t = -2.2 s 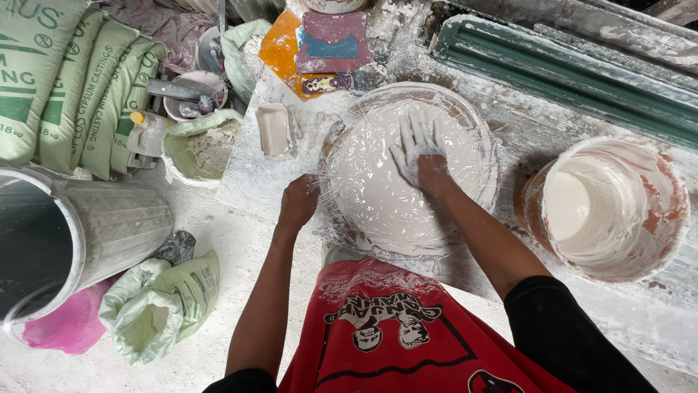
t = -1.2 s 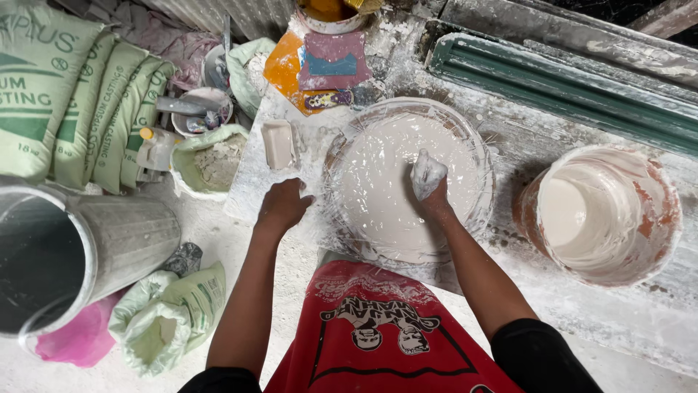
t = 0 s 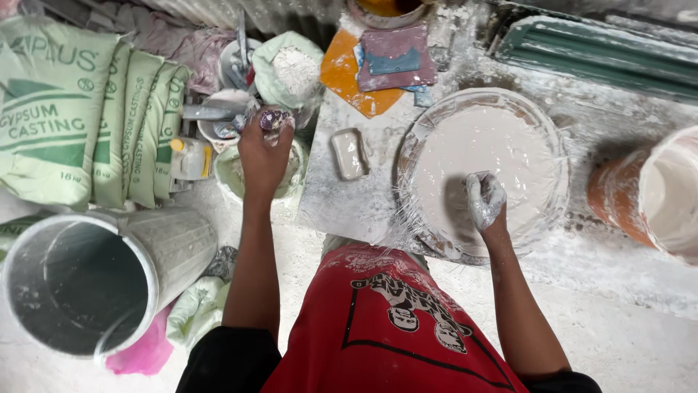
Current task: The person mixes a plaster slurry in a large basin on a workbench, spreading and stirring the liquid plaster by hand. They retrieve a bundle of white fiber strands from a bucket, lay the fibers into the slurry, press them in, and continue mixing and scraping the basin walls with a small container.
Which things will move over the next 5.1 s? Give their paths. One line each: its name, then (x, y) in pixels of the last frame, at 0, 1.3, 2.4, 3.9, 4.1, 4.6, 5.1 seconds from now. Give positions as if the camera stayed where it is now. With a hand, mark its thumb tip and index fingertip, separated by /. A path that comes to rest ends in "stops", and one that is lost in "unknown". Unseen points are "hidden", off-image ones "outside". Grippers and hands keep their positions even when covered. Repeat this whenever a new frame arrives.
putty knife with purple and yellow handle: (273, 120) (426, 114) (428, 179) (422, 161) (417, 158) (418, 160) (422, 139)
left hand: (289, 125)/(277, 110) (424, 136)/(417, 119) (423, 174)/(430, 172) (416, 159)/(434, 149) (412, 158)/(431, 146) (410, 158)/(431, 145) (422, 146)/(429, 131)
right hand: (473, 175)/(468, 180) (482, 222)/(480, 217) (504, 247)/(506, 256) (528, 242)/(559, 250) (462, 198)/(483, 183) (438, 145)/(456, 114) (477, 142)/(506, 119)

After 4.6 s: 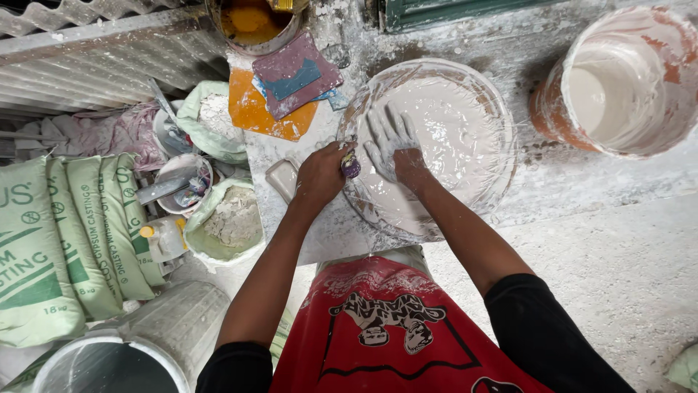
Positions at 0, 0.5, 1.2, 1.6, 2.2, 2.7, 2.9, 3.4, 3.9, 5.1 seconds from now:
putty knife with purple and yellow handle: (350, 163) (344, 142) (412, 47) (416, 54) (435, 62) (490, 100) (486, 142) (489, 174) (489, 163) (511, 178)
left hand: (342, 164)/(356, 144) (347, 149)/(348, 131) (412, 63)/(401, 61) (408, 58)/(404, 59) (438, 71)/(435, 73) (486, 87)/(489, 86) (477, 146)/(489, 141) (477, 170)/(495, 168) (482, 157)/(490, 158) (499, 169)/(507, 169)
right hand: (363, 141)/(366, 104) (401, 119)/(419, 86) (475, 118)/(493, 83) (486, 107)/(498, 85) (497, 96)/(493, 69) (506, 97)/(515, 54) (500, 104)/(511, 67) (529, 107)/(498, 100) (541, 110)/(507, 99) (529, 112)/(503, 105)

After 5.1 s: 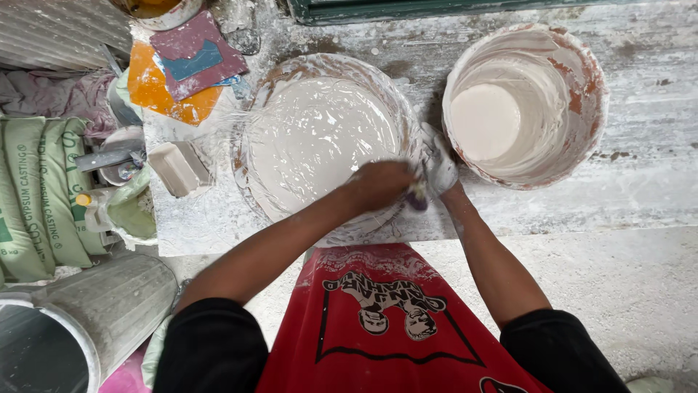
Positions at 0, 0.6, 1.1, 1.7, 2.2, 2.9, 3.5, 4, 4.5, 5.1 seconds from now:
putty knife with purple and yellow handle: (417, 193) (384, 235) (369, 251) (355, 246) (365, 243) (342, 245) (331, 235) (335, 239) (318, 236) (365, 211)
round shallow plaster basin: (327, 145) (326, 144) (325, 144) (320, 149) (317, 150) (319, 152) (313, 155) (313, 150) stops
left hand: (405, 183)/(415, 183) (369, 225)/(389, 227) (357, 242)/(370, 241) (372, 247)/(369, 229) (381, 238)/(375, 225) (355, 237)/(345, 226) (343, 237)/(340, 226) (347, 237)/(343, 225) (331, 231)/(328, 221) (361, 209)/(369, 215)
right hand: (436, 128)/(420, 117) (419, 140)/(414, 131) (411, 145)/(412, 123) (404, 178)/(409, 145) (386, 203)/(367, 189) (431, 240)/(402, 216) (371, 233)/(338, 206) (381, 211)/(346, 195) (381, 201)/(350, 197) (395, 197)/(363, 179)

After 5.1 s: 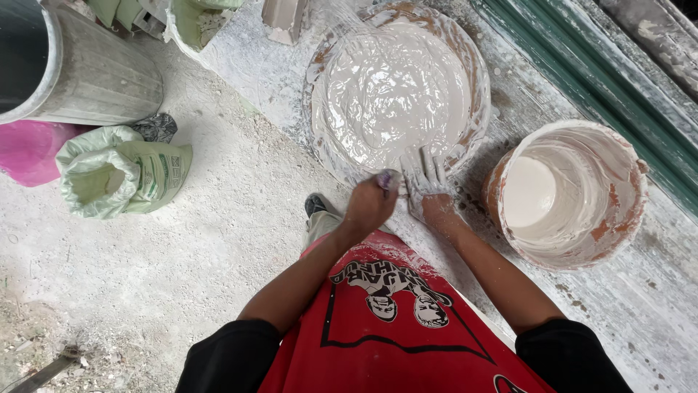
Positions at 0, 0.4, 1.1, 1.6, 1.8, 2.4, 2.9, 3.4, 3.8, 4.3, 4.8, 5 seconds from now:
putty knife with purple and yellow handle: (387, 180) (388, 184) (342, 147) (358, 167) (346, 152) (362, 158) (352, 153) (343, 143) (345, 137) (334, 124) (362, 158) (301, 93)
left hand: (388, 175)/(386, 186) (386, 180)/(385, 180) (352, 155)/(349, 157) (368, 173)/(361, 177) (355, 154)/(349, 162) (367, 162)/(352, 179) (350, 169)/(342, 171) (347, 159)/(334, 162) (348, 153)/(338, 159) (322, 125)/(330, 114) (349, 152)/(343, 152) (311, 102)/(308, 101)
right hand: (410, 196)/(403, 159) (416, 189)/(406, 156) (440, 182)/(419, 147) (375, 201)/(385, 172) (377, 200)/(382, 165) (402, 202)/(399, 165) (357, 195)/(381, 155) (373, 191)/(383, 160) (400, 204)/(408, 165) (347, 176)/(355, 145) (348, 180)/(359, 150) (349, 180)/(361, 152)

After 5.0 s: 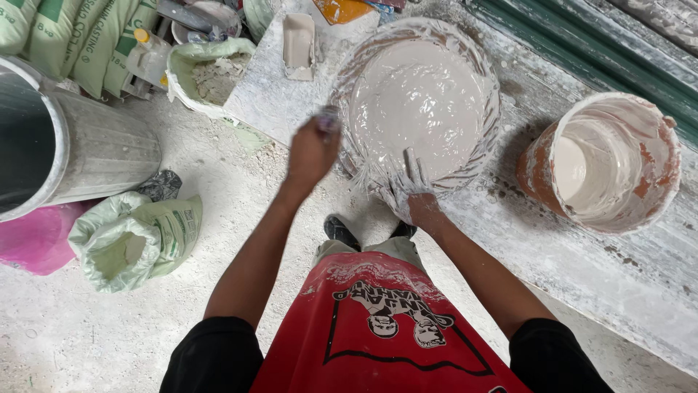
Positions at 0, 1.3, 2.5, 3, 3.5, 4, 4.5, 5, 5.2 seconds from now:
putty knife with purple and yellow handle: (327, 120) (288, 105) stops
round shallow plaster basin: (414, 109) (416, 110) (419, 122) stops
left hand: (338, 127)/(332, 127) (334, 125)/(322, 105) (343, 162)/(334, 159) (348, 172)/(337, 170) (349, 174)/(338, 172) (346, 175)/(336, 170) (344, 177)/(336, 175) (345, 178)/(338, 176) (348, 177)/(343, 173)
right hand: (382, 193)/(387, 163) (354, 117)/(361, 80) (362, 98)/(382, 75) (391, 75)/(422, 62) (410, 78)/(442, 65) (443, 113)/(468, 96) (455, 127)/(451, 123) (462, 130)/(471, 102) (444, 107)/(474, 95)

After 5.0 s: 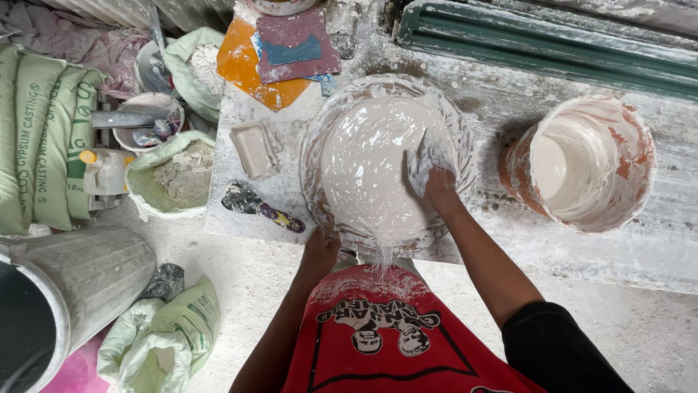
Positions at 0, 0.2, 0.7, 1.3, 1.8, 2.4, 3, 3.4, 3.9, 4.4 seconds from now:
left hand: (337, 239)/(329, 237) (339, 239)/(333, 235) (341, 239)/(337, 234) (343, 246)/(340, 241) (338, 242)/(335, 235) (333, 239)/(332, 232) (321, 218)/(311, 209) (317, 215)/(308, 204) (318, 212)/(306, 201) (317, 215)/(309, 211)
right hand: (429, 152)/(428, 128) (406, 144)/(429, 121) (402, 123)/(434, 102) (436, 171)/(440, 175) (424, 160)/(431, 146) (370, 202)/(371, 165) (357, 206)/(350, 172) (363, 230)/(347, 203) (348, 160)/(366, 124) (325, 166)/(336, 128)

